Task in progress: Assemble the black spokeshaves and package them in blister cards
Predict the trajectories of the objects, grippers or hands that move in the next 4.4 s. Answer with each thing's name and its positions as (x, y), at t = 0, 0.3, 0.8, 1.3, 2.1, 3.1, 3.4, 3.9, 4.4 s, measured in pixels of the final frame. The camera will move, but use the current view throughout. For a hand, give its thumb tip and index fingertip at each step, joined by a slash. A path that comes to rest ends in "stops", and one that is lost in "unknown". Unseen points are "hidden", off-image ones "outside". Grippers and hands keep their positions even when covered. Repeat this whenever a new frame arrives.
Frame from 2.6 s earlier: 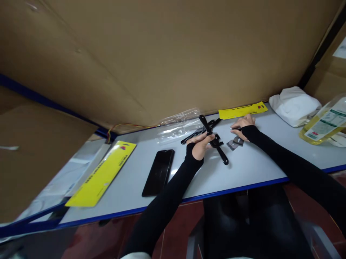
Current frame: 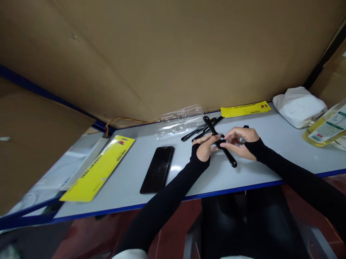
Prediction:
right hand: (220, 145)/(223, 138) (223, 147)/(230, 149) (222, 146)/(226, 142) (222, 146)/(229, 144) (220, 148)/(227, 148) (222, 149)/(223, 144) (222, 147)/(232, 150) (221, 149)/(222, 143) (222, 147)/(228, 146)

